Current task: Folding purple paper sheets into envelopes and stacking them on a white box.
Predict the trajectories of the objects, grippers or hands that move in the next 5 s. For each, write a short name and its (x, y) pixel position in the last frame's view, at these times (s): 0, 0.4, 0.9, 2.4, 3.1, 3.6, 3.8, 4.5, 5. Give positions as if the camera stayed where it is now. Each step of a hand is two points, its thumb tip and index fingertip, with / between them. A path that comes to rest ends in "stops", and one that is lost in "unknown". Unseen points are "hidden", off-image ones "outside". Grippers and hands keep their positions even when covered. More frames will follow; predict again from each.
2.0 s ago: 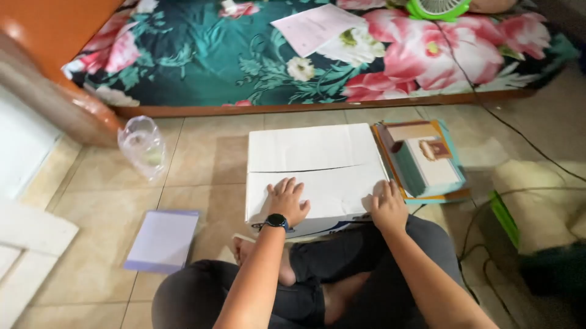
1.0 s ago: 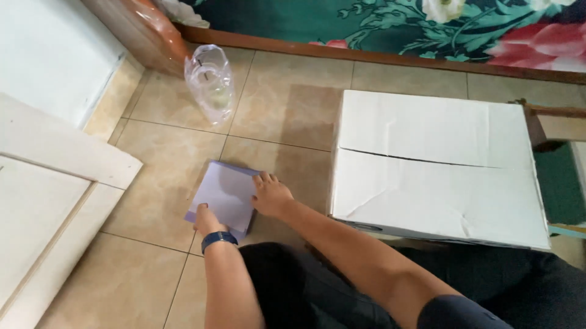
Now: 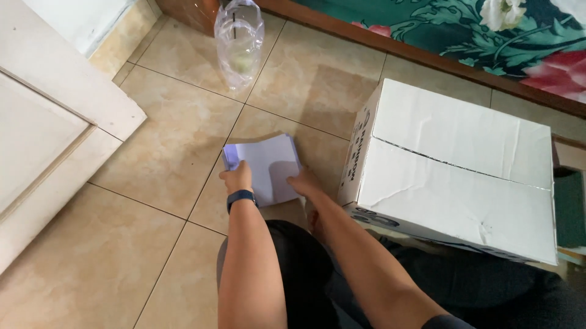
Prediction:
stack of purple paper sheets: (263, 170) (268, 174) (274, 179) (483, 187) (467, 187) (455, 192) (453, 191) (439, 194) (456, 198)
left hand: (240, 163)/(228, 173) (254, 165)/(239, 174) (251, 165)/(238, 174) (440, 194)/(429, 158) (434, 187)/(404, 175) (423, 190)/(395, 178) (422, 186)/(394, 174) (414, 197)/(384, 184) (419, 201)/(428, 178)
right hand: (287, 180)/(299, 171) (287, 177)/(301, 176) (280, 182)/(298, 182) (464, 223)/(484, 194) (474, 205)/(478, 192) (464, 206)/(469, 195) (462, 207)/(466, 195) (460, 209)/(465, 198) (462, 216)/(491, 201)

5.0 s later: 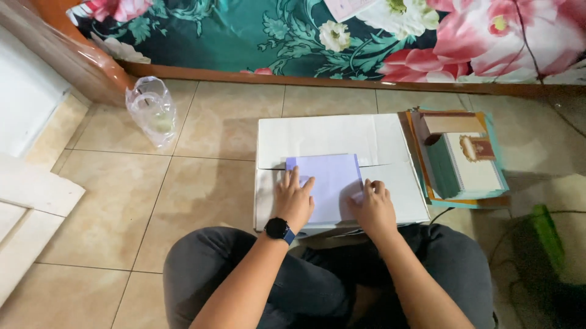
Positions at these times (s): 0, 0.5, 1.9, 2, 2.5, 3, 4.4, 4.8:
purple envelope sheet: hidden (327, 181) (306, 185) (309, 187) (310, 186) (313, 197) (377, 143) (377, 143)
purple envelope sheet: hidden hidden hidden hidden hidden hidden (322, 182) (302, 184)
left hand: (309, 199)/(311, 179) (318, 202)/(332, 194) (312, 185)/(308, 166) (313, 185)/(310, 167) (312, 186)/(310, 165) (325, 223)/(327, 193) (333, 203)/(328, 180) (314, 183)/(307, 154)
right hand: (348, 201)/(368, 183) (348, 201)/(366, 184) (317, 197)/(324, 173) (320, 228)/(328, 199) (321, 206)/(336, 203) (337, 212)/(343, 202) (344, 198)/(362, 178) (327, 208)/(325, 202)

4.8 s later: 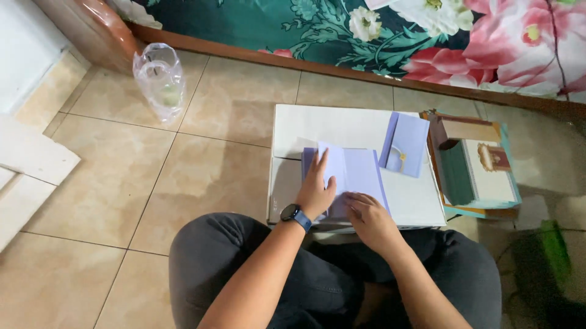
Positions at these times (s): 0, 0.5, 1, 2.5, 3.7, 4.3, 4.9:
purple envelope sheet: (328, 180) (327, 184) (410, 139) stops
purple envelope sheet: hidden hidden hidden (346, 184) (347, 183) (324, 183) (323, 185)
left hand: (333, 180)/(328, 148) (322, 191)/(324, 168) (361, 204)/(360, 180) (351, 196)/(348, 176) (350, 195)/(349, 178) (332, 183)/(333, 164) (330, 182)/(330, 161)
right hand: (345, 207)/(343, 200) (348, 186)/(358, 171) (424, 154)/(426, 148) (371, 200)/(385, 186) (382, 195)/(383, 185) (348, 207)/(341, 201) (338, 213)/(344, 186)

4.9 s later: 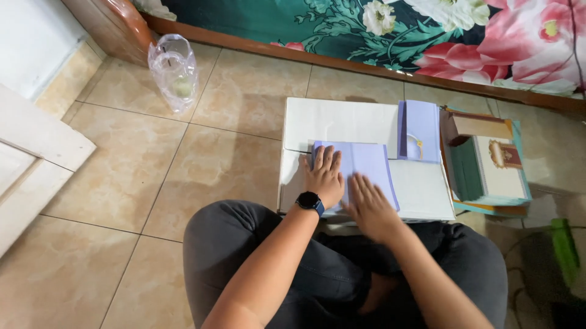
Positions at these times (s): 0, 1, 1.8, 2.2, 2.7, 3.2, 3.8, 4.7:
purple envelope sheet: (333, 175) (419, 125) (417, 134) stops
purple envelope sheet: hidden hidden (352, 174) (354, 173) (357, 172) (357, 173) (338, 174) (334, 174)
left hand: (339, 173)/(340, 153) (363, 186)/(359, 163) (359, 191)/(355, 168) (358, 190)/(355, 167) (354, 183)/(355, 169) (354, 185)/(355, 170) (340, 155)/(338, 137) (339, 174)/(339, 153)
right hand: (347, 204)/(353, 178) (434, 142)/(438, 139) (371, 193)/(372, 183) (377, 190)/(395, 178) (386, 189)/(393, 174) (390, 193)/(393, 174) (356, 205)/(353, 195) (353, 224)/(360, 204)

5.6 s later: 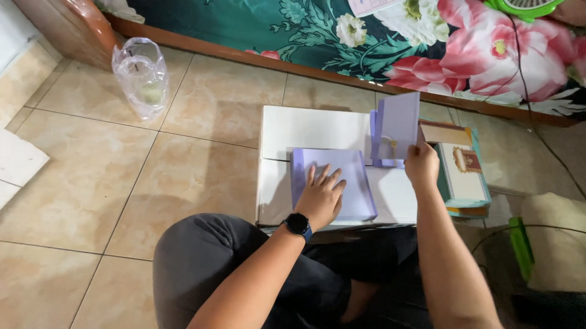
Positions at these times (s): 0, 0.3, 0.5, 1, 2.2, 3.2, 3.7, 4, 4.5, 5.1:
purple envelope sheet: (396, 127) (394, 137) (394, 140) (394, 140) (394, 140) hidden hidden hidden hidden hidden
purple envelope sheet: hidden hidden (335, 184) (326, 184) (317, 185) (405, 133) (402, 141) stops
left hand: (339, 195)/(344, 182) (343, 203)/(339, 183) (346, 203)/(340, 180) (333, 179)/(335, 182) (323, 185)/(324, 165) (348, 199)/(341, 175) (348, 203)/(338, 176) (351, 209)/(338, 176) (347, 213)/(338, 179) (349, 207)/(339, 179)
right hand: (413, 151)/(411, 152) (410, 151)/(430, 152) (372, 190)/(390, 185) (342, 207)/(345, 191) (334, 217)/(337, 189) (419, 156)/(422, 150) (372, 195)/(376, 188) (368, 192)/(382, 187) (360, 202)/(362, 193) (371, 199)/(374, 193)

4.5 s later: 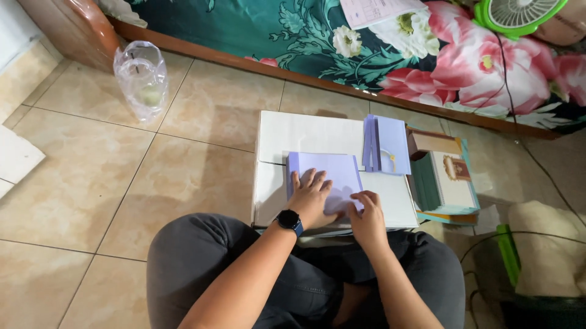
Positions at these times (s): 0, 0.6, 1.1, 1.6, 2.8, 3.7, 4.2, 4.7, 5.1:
purple envelope sheet: (326, 185) (331, 183) (331, 183) (315, 182) (310, 186) (317, 191) (391, 147) (380, 149) (380, 149)
left hand: (336, 215)/(329, 182) (338, 209)/(330, 182) (339, 205)/(330, 183) (314, 162)/(312, 165) (318, 186)/(317, 165) (329, 223)/(332, 186) (340, 211)/(336, 187) (336, 213)/(328, 184) (337, 212)/(330, 185)
right hand: (349, 205)/(352, 197) (360, 202)/(363, 197) (364, 200)/(363, 195) (325, 214)/(322, 209) (337, 213)/(346, 197) (342, 209)/(344, 202) (405, 168)/(411, 166) (355, 204)/(365, 192) (354, 208)/(367, 200)

